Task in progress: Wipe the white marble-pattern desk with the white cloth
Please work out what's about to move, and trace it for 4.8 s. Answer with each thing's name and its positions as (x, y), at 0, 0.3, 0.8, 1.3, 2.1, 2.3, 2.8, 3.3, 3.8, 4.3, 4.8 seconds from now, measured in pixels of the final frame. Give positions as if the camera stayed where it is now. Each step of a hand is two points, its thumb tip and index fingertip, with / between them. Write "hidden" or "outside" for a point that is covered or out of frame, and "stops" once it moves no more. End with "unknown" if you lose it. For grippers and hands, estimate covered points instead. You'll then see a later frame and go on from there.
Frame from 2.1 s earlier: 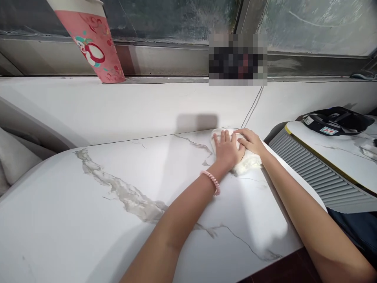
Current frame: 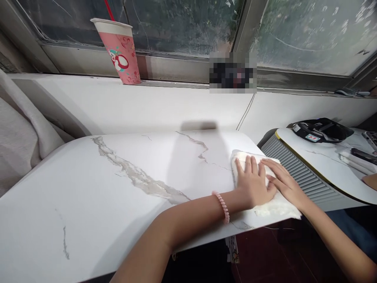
white folded cloth: (263, 186) (271, 203) (270, 197) (248, 163) (230, 142) (229, 142) (231, 151) (246, 195) (235, 209) (210, 169) (193, 145)
left hand: (275, 182)/(261, 162) (289, 205)/(272, 177) (287, 194)/(270, 171) (255, 158)/(247, 146) (235, 135)/(230, 129) (233, 134)/(229, 128) (236, 146)/(230, 136) (254, 191)/(244, 169) (241, 207)/(236, 181) (216, 164)/(213, 150) (195, 137)/(195, 129)
right hand: (267, 175)/(260, 163) (279, 195)/(270, 178) (275, 187)/(267, 171) (251, 154)/(245, 146) (232, 134)/(228, 129) (231, 133)/(227, 128) (233, 143)/(229, 136) (248, 180)/(241, 167) (236, 195)/(231, 175) (212, 157)/(208, 149) (194, 134)/(192, 128)

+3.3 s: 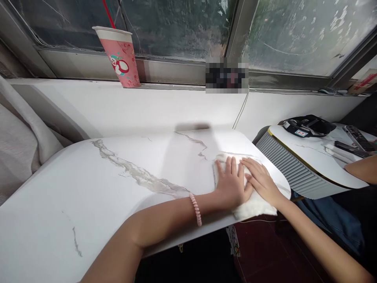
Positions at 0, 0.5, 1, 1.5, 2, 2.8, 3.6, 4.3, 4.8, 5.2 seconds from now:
white folded cloth: (244, 187) (235, 200) (210, 165) (193, 144) (192, 144) (191, 197) (169, 189) (148, 147) (142, 149) (139, 174)
left hand: (251, 182)/(241, 163) (241, 197)/(235, 175) (215, 160)/(212, 147) (194, 136)/(193, 129) (193, 137)/(191, 130) (198, 193)/(195, 171) (171, 184)/(172, 165) (151, 141)/(155, 133) (143, 144)/(148, 136) (141, 169)/(146, 154)
right hand: (245, 173)/(238, 162) (236, 187)/(230, 169) (212, 154)/(207, 147) (193, 133)/(190, 128) (192, 134)/(189, 129) (196, 183)/(191, 169) (170, 175)/(167, 164) (152, 137)/(150, 132) (146, 140)/(145, 134) (142, 162)/(142, 152)

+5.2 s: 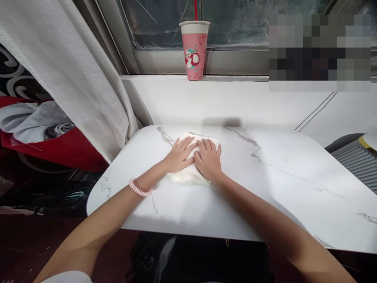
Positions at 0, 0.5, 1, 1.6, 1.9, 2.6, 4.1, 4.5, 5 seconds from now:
white folded cloth: (193, 160) (164, 199) (156, 163) (161, 138) (157, 136) (135, 171) (180, 133) (183, 138) (194, 165)
left hand: (196, 156)/(199, 144) (164, 193)/(169, 172) (158, 160)/(162, 148) (164, 134)/(166, 127) (160, 132)/(163, 124) (135, 166)/(137, 154) (182, 128)/(182, 121) (184, 132)/(184, 125) (195, 158)/(193, 147)
right hand: (198, 151)/(196, 141) (166, 187)/(161, 171) (158, 154)/(156, 146) (166, 130)/(163, 126) (162, 127)/(159, 124) (134, 161)/(132, 152) (184, 124)/(180, 120) (188, 128)/(182, 125) (199, 154)/(193, 146)

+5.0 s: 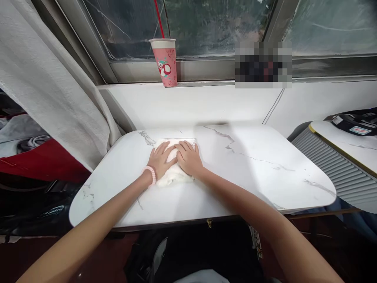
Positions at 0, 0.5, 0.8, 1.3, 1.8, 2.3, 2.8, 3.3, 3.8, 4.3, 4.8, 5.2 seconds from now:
white folded cloth: (176, 163) (191, 198) (193, 179) (193, 141) (194, 135) (198, 144) (212, 168) (230, 191) (227, 152) (223, 135) (228, 144) (245, 172)
left hand: (176, 157)/(175, 148) (194, 190)/(190, 172) (197, 172)/(194, 158) (196, 136)/(194, 130) (196, 128)/(195, 123) (201, 138)/(198, 132) (217, 168)/(211, 151) (241, 198)/(226, 167) (235, 150)/(224, 137) (229, 130)/(221, 123) (238, 140)/(226, 130) (261, 173)/(242, 152)
right hand: (179, 152)/(174, 146) (196, 183)/(187, 171) (198, 166)/(190, 157) (197, 132)/(192, 129) (199, 125)/(195, 121) (203, 134)/(198, 129) (214, 161)/(211, 149) (228, 189)/(224, 164) (226, 146)/(223, 135) (224, 127)/(221, 122) (231, 136)/(227, 129) (250, 167)/(242, 151)

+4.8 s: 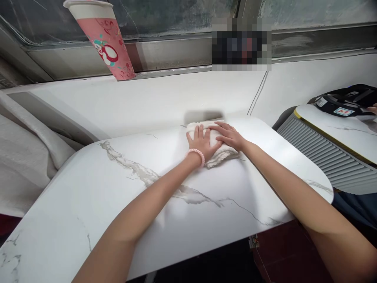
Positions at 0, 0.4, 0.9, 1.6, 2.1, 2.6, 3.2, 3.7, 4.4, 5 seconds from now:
white folded cloth: (212, 145) (233, 181) (266, 196) (233, 140) (231, 130) (244, 144) (289, 180) (287, 162) (251, 131) (245, 126)
left hand: (222, 140)/(208, 128) (252, 182)/(228, 155) (289, 200)/(256, 166) (242, 135)/(230, 125) (238, 124)/(229, 116) (254, 139)/(240, 128) unknown
right hand: (214, 135)/(209, 127) (238, 175)/(228, 155) (269, 189)/(256, 166) (236, 131)/(229, 124) (235, 121)/(229, 115) (249, 134)/(241, 127) (300, 172)/(286, 157) (297, 153)/(284, 143) (253, 120)/(248, 118) (247, 115)/(241, 113)

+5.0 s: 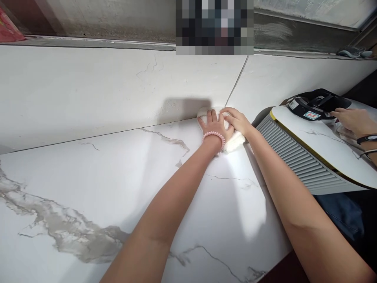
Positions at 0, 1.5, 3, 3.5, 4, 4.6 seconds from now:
white folded cloth: (222, 130) (247, 218) (169, 145) (175, 194) outside (108, 209)
left hand: (230, 123)/(221, 115) (267, 224)/(242, 182) (167, 138)/(165, 124) (175, 194)/(166, 164) outside/(166, 241) (104, 212)/(105, 176)
right hand: (225, 117)/(218, 114) (247, 206)/(240, 180) (162, 131)/(162, 124) (167, 183)/(166, 162) outside/(156, 238) (90, 206)/(102, 175)

